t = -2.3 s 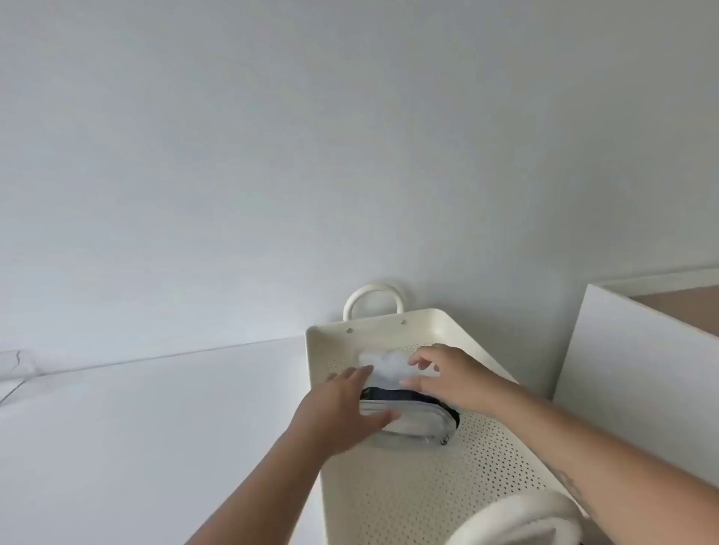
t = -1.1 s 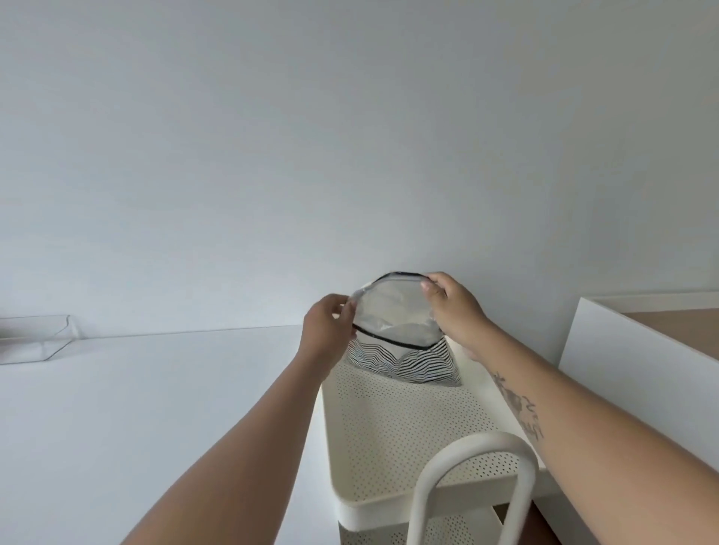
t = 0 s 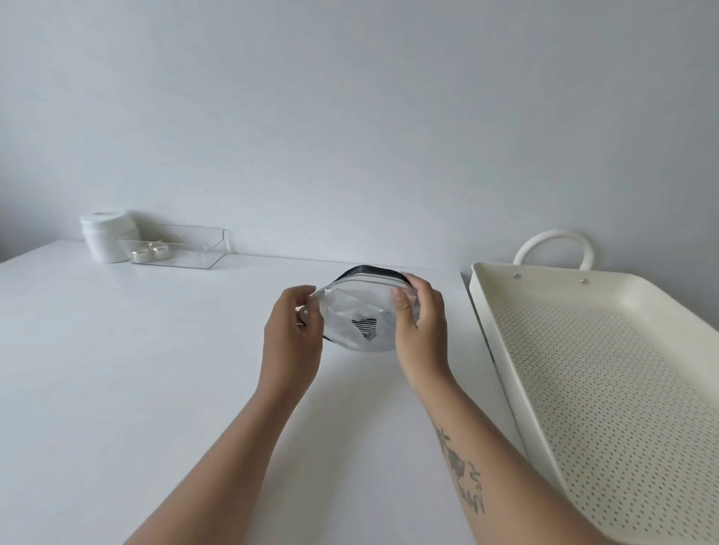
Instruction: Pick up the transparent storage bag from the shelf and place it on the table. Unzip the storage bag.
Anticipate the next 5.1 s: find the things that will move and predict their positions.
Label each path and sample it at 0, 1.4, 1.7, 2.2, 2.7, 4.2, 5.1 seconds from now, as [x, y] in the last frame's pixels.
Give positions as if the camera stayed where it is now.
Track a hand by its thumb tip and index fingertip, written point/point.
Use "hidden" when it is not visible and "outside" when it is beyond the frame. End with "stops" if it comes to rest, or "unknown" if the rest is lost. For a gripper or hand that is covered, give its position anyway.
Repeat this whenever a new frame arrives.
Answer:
transparent zip storage bag with black stripes: [359, 311] [342, 320] [348, 321] [347, 325] [336, 318] [342, 303] [339, 302]
left hand: [313, 300]/[323, 294] [289, 310]/[274, 310] [294, 304]/[292, 317] [317, 345]/[301, 336] [303, 315]/[267, 324] [291, 311]/[281, 313] [340, 350]/[332, 300]
right hand: [396, 289]/[398, 274] [379, 320]/[385, 321] [382, 321]/[387, 323] [369, 328]/[369, 325] [384, 310]/[393, 326] [396, 311]/[391, 306] [367, 322]/[371, 316]

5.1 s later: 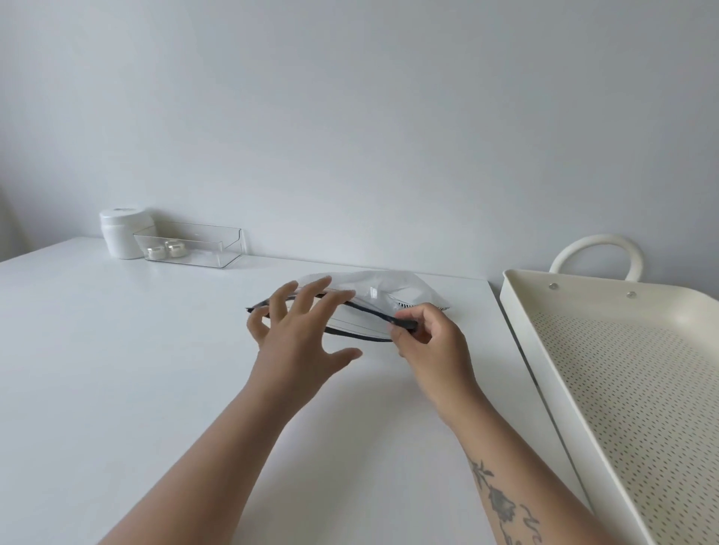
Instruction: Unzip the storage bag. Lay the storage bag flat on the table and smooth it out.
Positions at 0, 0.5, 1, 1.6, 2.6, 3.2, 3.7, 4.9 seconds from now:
transparent zip storage bag with black stripes: [359, 301] [347, 300] [346, 308] stops
left hand: [359, 355]/[352, 298] [335, 318]/[341, 316] [324, 301]/[334, 304] [349, 305]/[352, 307] [351, 312]/[358, 310] [356, 315]/[359, 319] [353, 314]/[355, 319] [346, 317]/[358, 313]
right hand: [390, 325]/[395, 318] [389, 332]/[379, 317] [390, 319]/[387, 321] [386, 333]/[380, 315] [367, 304]/[366, 302] [368, 305]/[366, 310] [368, 307]/[366, 312] [374, 308]/[372, 311]

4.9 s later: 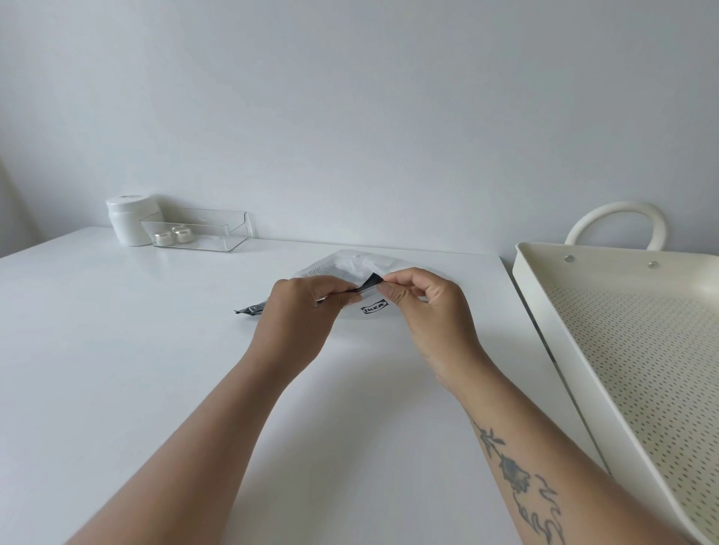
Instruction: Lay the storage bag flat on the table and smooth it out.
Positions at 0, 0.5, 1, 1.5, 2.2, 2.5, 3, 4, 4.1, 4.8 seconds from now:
right hand: [381, 281]/[379, 284] [380, 282]/[379, 284] [380, 284]/[378, 289] [380, 282]/[377, 286] [379, 284]/[377, 286] [384, 281]/[382, 283] [384, 287]/[383, 289] [389, 295]/[383, 294] [388, 296]/[381, 295] [385, 282]/[383, 286]

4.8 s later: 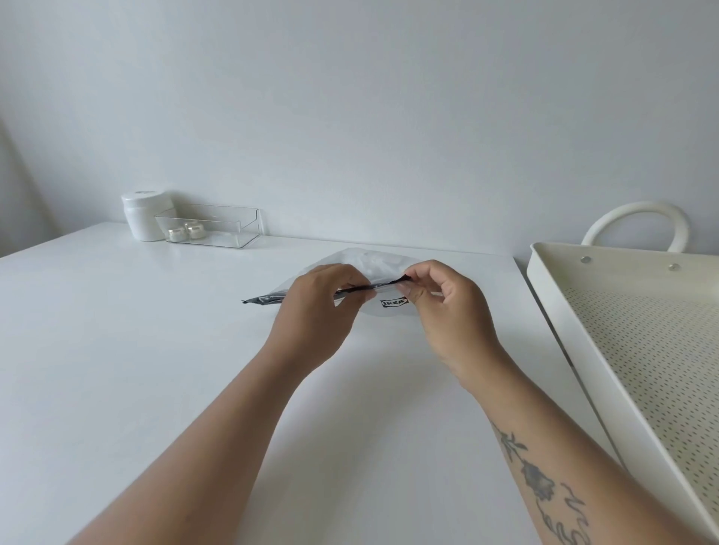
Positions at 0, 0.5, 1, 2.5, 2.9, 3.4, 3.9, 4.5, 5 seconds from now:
transparent zip storage bag with black stripes: [362, 280] [364, 281] [378, 288] stops
left hand: [369, 289]/[369, 293] [362, 291]/[367, 293] [368, 311]/[374, 301] [370, 316]/[373, 318] [369, 310]/[369, 314] [374, 305]/[373, 312] [370, 310]/[374, 312] [368, 314]/[373, 314] [367, 308]/[374, 316]
right hand: [399, 280]/[397, 283] [401, 284]/[402, 266] [421, 288]/[420, 304] [397, 319]/[398, 322] [395, 312]/[398, 319] [390, 309]/[391, 314] [396, 310]/[394, 313] [399, 307]/[397, 310] [390, 307]/[389, 314]

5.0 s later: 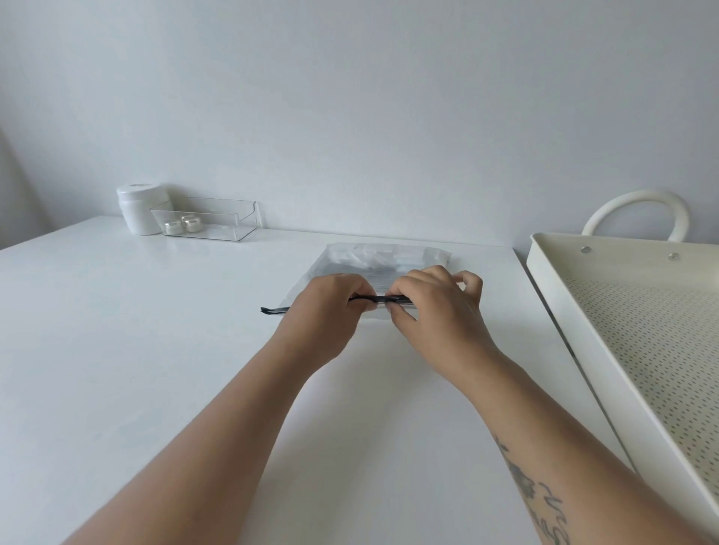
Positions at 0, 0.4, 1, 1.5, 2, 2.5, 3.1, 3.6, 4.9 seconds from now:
transparent zip storage bag with black stripes: [377, 280] [379, 276] [380, 280] [381, 280] [381, 281] [381, 279] [383, 280] [382, 276] [392, 277]
left hand: [368, 298]/[374, 306] [356, 294]/[362, 301] [363, 302]/[372, 306] [369, 299]/[373, 306] [370, 303]/[374, 308] [370, 304]/[375, 306] [372, 298]/[373, 306] [362, 292]/[365, 302] [352, 302]/[351, 307]

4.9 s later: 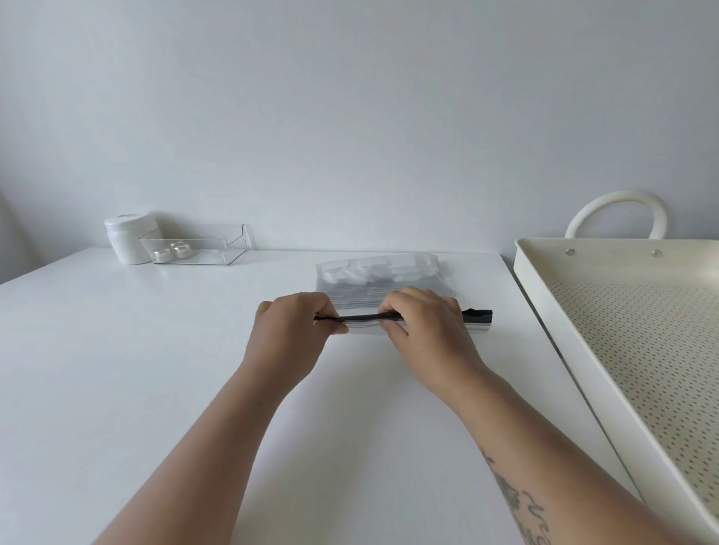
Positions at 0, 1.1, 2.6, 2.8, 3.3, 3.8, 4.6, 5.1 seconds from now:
transparent zip storage bag with black stripes: [379, 294] [380, 295] [342, 330] [356, 340] [374, 353] [387, 360] stops
left hand: [340, 322]/[339, 327] [359, 324]/[360, 317] [360, 344]/[349, 331] [359, 326]/[355, 335] [340, 337]/[336, 320] [320, 323]/[326, 295] [333, 326]/[332, 305] [336, 329]/[331, 307]
right hand: [383, 318]/[379, 318] [369, 327]/[372, 335] [457, 303]/[422, 279] [386, 320]/[385, 289] [406, 344]/[397, 325] [344, 308]/[347, 281] [353, 320]/[360, 292] [353, 320]/[362, 291]

